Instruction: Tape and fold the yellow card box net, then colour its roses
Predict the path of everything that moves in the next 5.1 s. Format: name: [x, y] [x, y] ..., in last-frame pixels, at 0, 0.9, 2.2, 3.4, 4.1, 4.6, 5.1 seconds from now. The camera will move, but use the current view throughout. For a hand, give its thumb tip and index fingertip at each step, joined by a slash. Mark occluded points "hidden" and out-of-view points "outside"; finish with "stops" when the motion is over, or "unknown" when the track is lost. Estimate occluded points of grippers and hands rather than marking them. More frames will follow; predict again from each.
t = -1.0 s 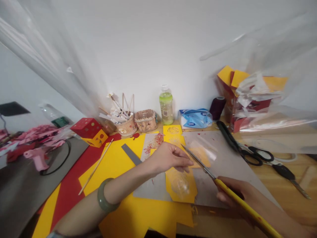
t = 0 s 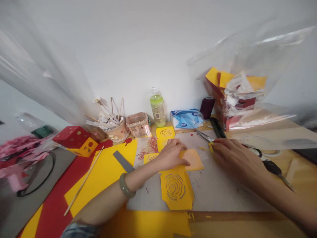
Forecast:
yellow card box net with rose cut-outs: [173, 172] [169, 161] [163, 139] stops
large scissors with red and yellow handles: [214, 142] [223, 148] stops
clear adhesive film square: [193, 159] [180, 190] [171, 147] [173, 158] [172, 156] [170, 151] [172, 159]
left hand: [191, 167]/[188, 151] [181, 205]/[179, 202] [171, 148]/[175, 151] [177, 157]/[179, 162] [175, 154]/[177, 157] [165, 146]/[172, 147] [178, 158]/[180, 164]
right hand: [216, 152]/[211, 151] [172, 130]/[171, 131] [175, 142]/[176, 146] [171, 149]/[171, 155] [170, 148]/[169, 152] [177, 149]/[176, 157] [171, 151]/[170, 153]

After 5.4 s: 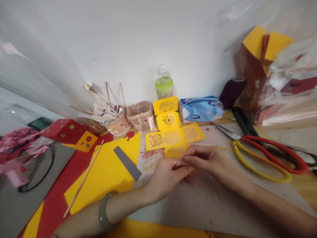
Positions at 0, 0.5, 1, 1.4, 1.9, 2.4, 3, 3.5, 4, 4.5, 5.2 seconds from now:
clear adhesive film square: [186, 165] [185, 165] [185, 165] [185, 166] [185, 166] [185, 166] [186, 159] stops
left hand: [195, 167]/[196, 173] [194, 166]/[197, 172] [193, 167]/[196, 174] [192, 167]/[195, 173] [193, 166]/[197, 173] [191, 166]/[197, 171] [178, 158]/[183, 146] [177, 159]/[183, 148] [186, 160]/[190, 152] [178, 161]/[184, 149] [186, 162]/[193, 155]
right hand: [183, 157]/[184, 164] [181, 158]/[184, 166] [182, 157]/[183, 165] [181, 157]/[181, 163] [182, 158]/[180, 160] [183, 158]/[180, 158] [188, 156]/[183, 161] [187, 157]/[185, 163] [189, 155]/[187, 162] [186, 156]/[185, 161] [189, 156]/[192, 164]

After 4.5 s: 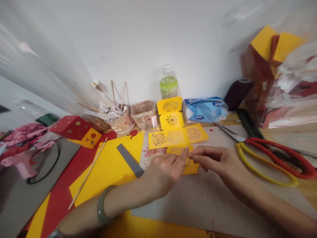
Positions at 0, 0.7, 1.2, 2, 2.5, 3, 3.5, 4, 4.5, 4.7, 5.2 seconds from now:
clear adhesive film square: [189, 159] [190, 159] [185, 159] [184, 147] [178, 142] [184, 142] [184, 143] [184, 143] [182, 142] [181, 141] [186, 145]
left hand: [181, 160]/[187, 148] [189, 161]/[196, 155] [187, 150]/[194, 160] [179, 142]/[187, 145] [171, 136]/[173, 134] [177, 142]/[177, 140] [177, 142]/[177, 141] [177, 142]/[178, 141] [178, 142]/[178, 141] [177, 141]/[179, 141] [182, 148]/[183, 147]
right hand: [190, 156]/[189, 161] [192, 156]/[195, 164] [193, 163]/[191, 168] [199, 154]/[202, 161] unknown

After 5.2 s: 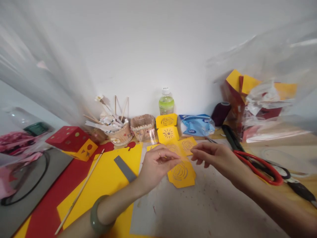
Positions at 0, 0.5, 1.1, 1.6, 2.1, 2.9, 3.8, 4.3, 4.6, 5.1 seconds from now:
clear adhesive film square: [183, 157] [181, 157] [178, 166] [177, 169] stops
left hand: [180, 160]/[180, 159] [176, 170]/[184, 170] [170, 189]/[174, 186] [172, 190]/[172, 185] [171, 189]/[172, 184] [171, 189]/[172, 185] [171, 190]/[172, 184] [171, 190]/[172, 184] [171, 189]/[172, 184] [171, 189]/[174, 179]
right hand: [191, 151]/[190, 156] [190, 157]/[189, 162] [185, 164]/[184, 164] [185, 167]/[183, 170] [185, 167]/[183, 170] [186, 169]/[182, 162] [186, 170]/[185, 163] [187, 170]/[186, 165] stops

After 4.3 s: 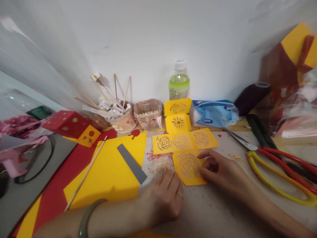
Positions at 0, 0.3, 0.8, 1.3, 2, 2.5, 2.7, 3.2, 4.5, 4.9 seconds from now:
yellow card box net with rose cut-outs: [181, 141] [181, 141] [181, 141] [181, 141] [181, 141] [181, 141] [182, 142] [190, 137] stops
left hand: [180, 189]/[181, 181] [180, 188]/[181, 181] [181, 188]/[184, 176] [181, 189]/[185, 178] [182, 184]/[184, 178] [182, 185]/[184, 177] [180, 187]/[183, 177] [182, 187]/[187, 175] [182, 188]/[186, 174] [181, 180]/[185, 177]
right hand: [200, 167]/[198, 160] [200, 167]/[198, 160] [199, 166]/[199, 162] [199, 166]/[201, 164] [199, 165]/[203, 167] [198, 220]/[182, 166] [199, 222]/[183, 167] [207, 182]/[196, 150] [192, 189]/[183, 156] [203, 175]/[192, 170]

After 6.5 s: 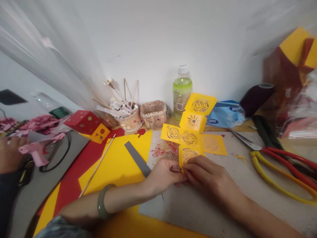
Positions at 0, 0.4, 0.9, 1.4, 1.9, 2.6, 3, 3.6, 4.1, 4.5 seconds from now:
yellow card box net with rose cut-outs: [190, 139] [190, 139] [190, 140] [190, 140] [190, 140] [191, 141] [193, 141] [196, 138] [201, 138] [198, 138]
left hand: [193, 178]/[187, 180] [194, 178]/[188, 181] [195, 179]/[187, 181] [194, 178]/[187, 181] [194, 178]/[191, 180] [192, 179]/[187, 181] [189, 181]/[185, 184] [190, 171]/[187, 171] [192, 173]/[188, 169] [183, 162]/[176, 153]
right hand: [187, 172]/[183, 174] [188, 171]/[182, 173] [188, 170]/[182, 173] [187, 170]/[182, 174] [187, 169]/[183, 174] [187, 170]/[183, 175] [186, 172]/[184, 177] [204, 153]/[206, 160] [194, 171]/[191, 176] [200, 175]/[198, 180]

